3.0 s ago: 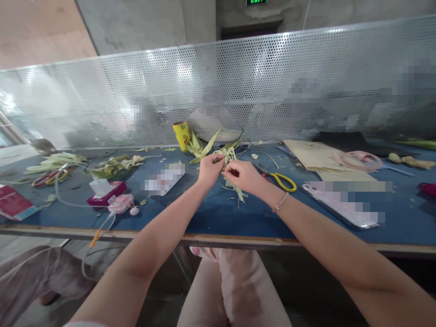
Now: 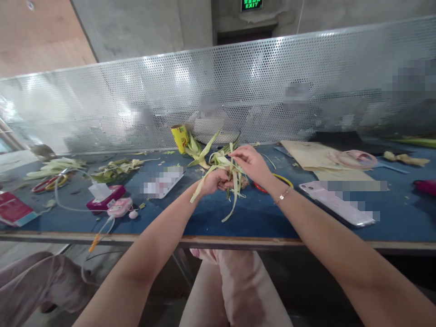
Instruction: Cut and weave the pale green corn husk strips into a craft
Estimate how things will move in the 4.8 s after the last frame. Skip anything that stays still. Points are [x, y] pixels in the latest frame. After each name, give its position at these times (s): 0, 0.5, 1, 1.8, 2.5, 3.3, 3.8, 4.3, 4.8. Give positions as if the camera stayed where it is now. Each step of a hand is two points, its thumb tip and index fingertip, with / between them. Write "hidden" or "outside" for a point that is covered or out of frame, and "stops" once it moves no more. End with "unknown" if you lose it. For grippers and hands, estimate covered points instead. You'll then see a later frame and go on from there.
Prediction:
left hand: [232, 180]/[232, 179] [233, 162]/[230, 176] [230, 161]/[231, 173] [216, 148]/[221, 166] [215, 145]/[223, 166] [219, 147]/[221, 168] [238, 171]/[230, 178] [236, 171]/[228, 172] [235, 166]/[225, 167]
right hand: [233, 158]/[228, 157] [230, 168]/[218, 157] [220, 186]/[217, 190] [231, 180]/[222, 174] [222, 182]/[215, 182] [223, 173]/[214, 178] [227, 165]/[230, 171] [228, 164]/[231, 163] [227, 169]/[231, 177]

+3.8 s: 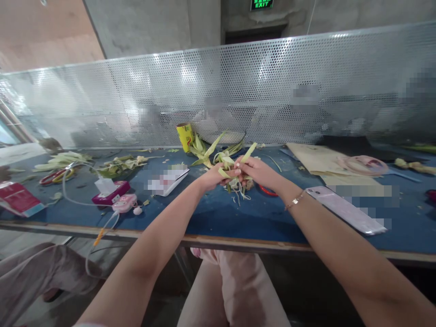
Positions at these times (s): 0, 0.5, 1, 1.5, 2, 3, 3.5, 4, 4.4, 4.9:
left hand: [244, 171]/[236, 178] [242, 171]/[233, 172] [241, 167]/[230, 167] [240, 167]/[230, 167] [241, 167]/[230, 168] [241, 164]/[229, 167] [238, 166]/[228, 168] [237, 163]/[227, 166] [231, 160]/[223, 163] [232, 160]/[224, 163]
right hand: [233, 165]/[236, 171] [234, 164]/[237, 163] [232, 169]/[236, 178] [235, 158]/[232, 160] [245, 149]/[242, 155] [244, 152]/[248, 155] [244, 151]/[245, 152] [239, 157]/[249, 158] [239, 160]/[245, 152] [242, 155]/[249, 152]

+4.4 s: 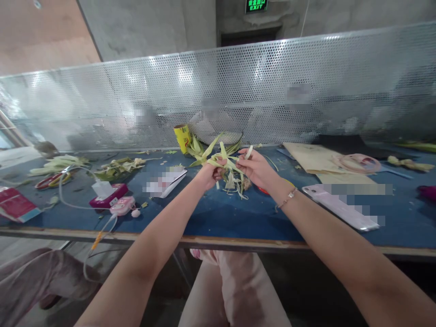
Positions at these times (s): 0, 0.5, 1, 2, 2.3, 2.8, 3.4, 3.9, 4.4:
left hand: [228, 161]/[221, 164] [230, 161]/[221, 164] [233, 165]/[224, 168] [237, 171]/[228, 171] [240, 172]/[229, 173] [243, 175]/[233, 175] [242, 172]/[234, 171] [239, 170]/[234, 164] [235, 160]/[232, 168]
right hand: [237, 161]/[242, 153] [239, 156]/[246, 153] [243, 155]/[245, 145] [237, 156]/[238, 156] [232, 160]/[236, 164] [227, 164]/[233, 162] [230, 160]/[235, 159] [235, 158]/[237, 161] [234, 159]/[237, 162]

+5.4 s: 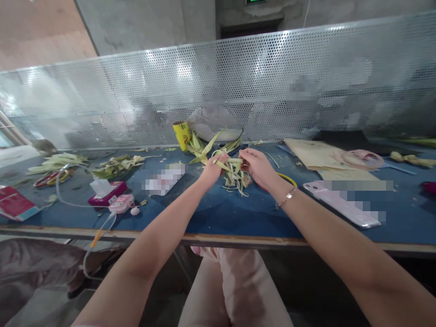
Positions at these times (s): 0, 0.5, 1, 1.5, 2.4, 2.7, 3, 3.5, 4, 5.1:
left hand: [228, 150]/[230, 163] [227, 150]/[230, 165] [242, 165]/[237, 177] [247, 169]/[238, 180] [250, 173]/[241, 183] [241, 161]/[239, 175] [237, 157]/[237, 171] [234, 160]/[238, 169] [235, 160]/[237, 166] [231, 167]/[232, 165]
right hand: [237, 151]/[241, 158] [241, 149]/[241, 156] [231, 155]/[234, 169] [228, 163]/[230, 167] [229, 167]/[228, 159] [237, 150]/[237, 150] [241, 146]/[236, 143] [238, 152]/[230, 156] [236, 154]/[237, 154] [225, 169]/[229, 167]

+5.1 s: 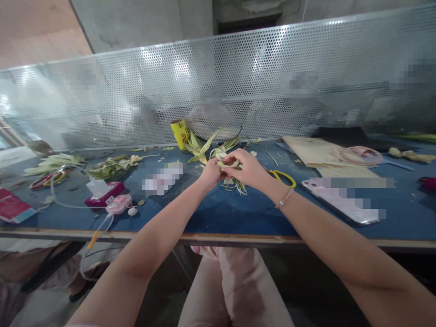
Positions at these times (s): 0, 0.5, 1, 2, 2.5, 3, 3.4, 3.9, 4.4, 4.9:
bunch of woven pale green corn husk strips: [222, 161] [222, 160] [229, 158] [231, 157] [231, 156] [230, 156] [230, 156] [227, 157] [226, 155] [225, 154]
left hand: [230, 165]/[230, 164] [230, 162]/[230, 162] [232, 160]/[227, 156] [230, 158]/[225, 156] [231, 156]/[227, 159] [223, 153]/[223, 156] [225, 151]/[223, 156] [216, 150]/[217, 153] stops
right hand: [223, 168]/[227, 165] [226, 165]/[227, 166] [232, 156]/[230, 157] [232, 156]/[232, 153] [232, 156]/[237, 153] [238, 145]/[233, 147] [233, 148]/[238, 148] [235, 148]/[240, 151] [233, 148]/[241, 152] [233, 150]/[230, 151]

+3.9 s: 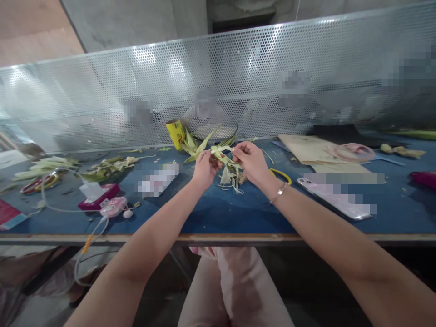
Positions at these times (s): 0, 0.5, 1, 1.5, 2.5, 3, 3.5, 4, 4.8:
left hand: [212, 150]/[212, 153] [211, 151]/[211, 153] [210, 150]/[210, 150] [212, 150]/[212, 153] [217, 151]/[215, 156] [216, 151]/[215, 156] [221, 150]/[218, 156] [218, 150]/[216, 155] [222, 153]/[218, 158]
right hand: [231, 148]/[236, 150] [229, 147]/[237, 151] [228, 150]/[226, 151] [227, 154]/[233, 150] [230, 154]/[230, 143] [228, 153]/[229, 149] [238, 158]/[225, 142] [232, 149]/[225, 138] [228, 152]/[219, 148]

